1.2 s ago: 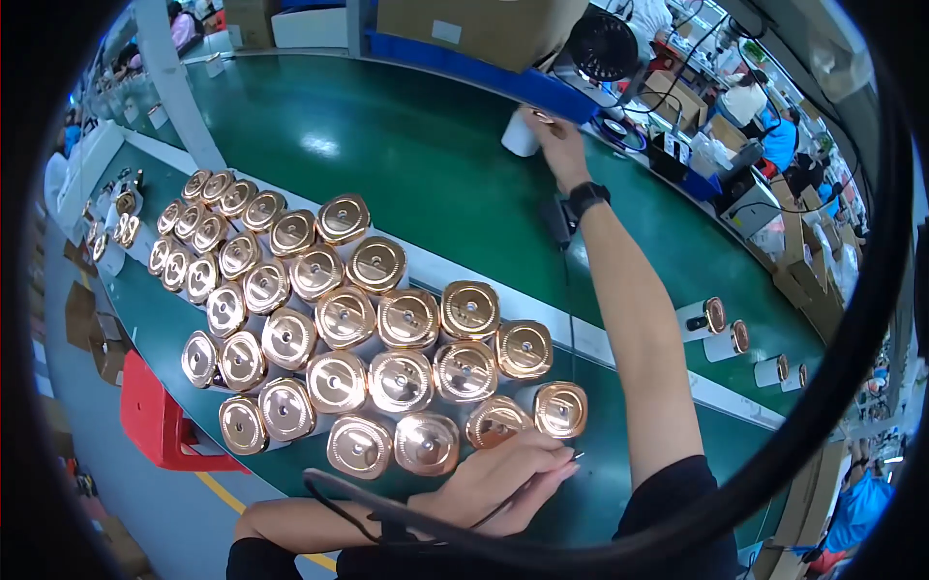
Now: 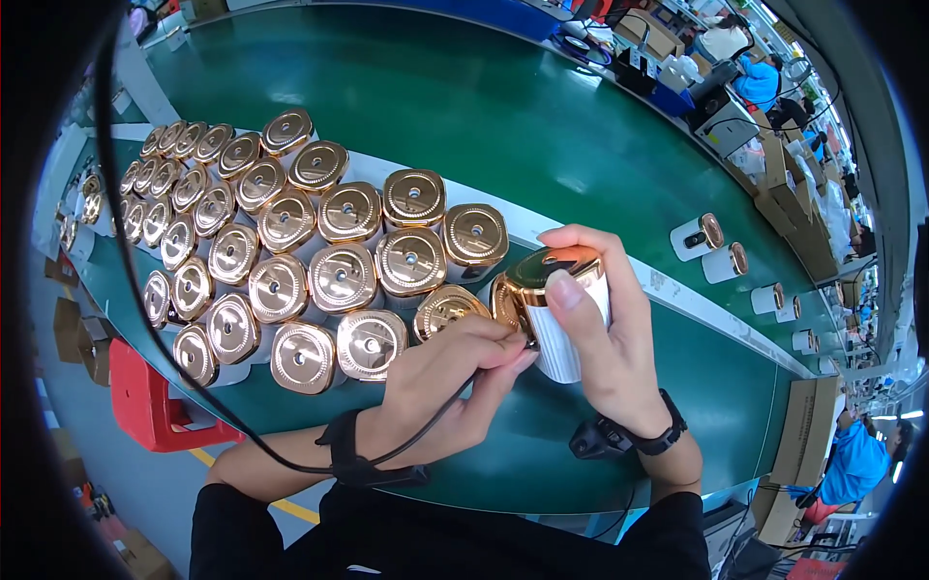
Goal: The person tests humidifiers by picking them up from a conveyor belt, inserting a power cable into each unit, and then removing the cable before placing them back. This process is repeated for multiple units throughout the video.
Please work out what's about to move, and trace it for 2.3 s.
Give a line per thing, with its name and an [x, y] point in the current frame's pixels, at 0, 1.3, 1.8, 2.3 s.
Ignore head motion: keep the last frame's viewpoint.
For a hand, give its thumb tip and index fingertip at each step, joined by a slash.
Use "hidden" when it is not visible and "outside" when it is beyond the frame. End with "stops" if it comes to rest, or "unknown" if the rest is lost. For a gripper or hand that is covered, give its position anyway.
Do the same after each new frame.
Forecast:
black power cable: [261, 442] [213, 420] [180, 434] [220, 453]
white humidifier with rose-gold lid: [563, 312] [666, 221] [698, 259] [698, 259]
white humidifier with rose-gold lid: [450, 315] [450, 315] [461, 337] [611, 352]
left hand: [516, 359]/[511, 352] [503, 346]/[482, 330] [441, 314]/[413, 276] [522, 396]/[533, 382]
right hand: [546, 289]/[553, 243] [668, 200]/[688, 197] [457, 362]/[479, 294] [654, 336]/[580, 240]

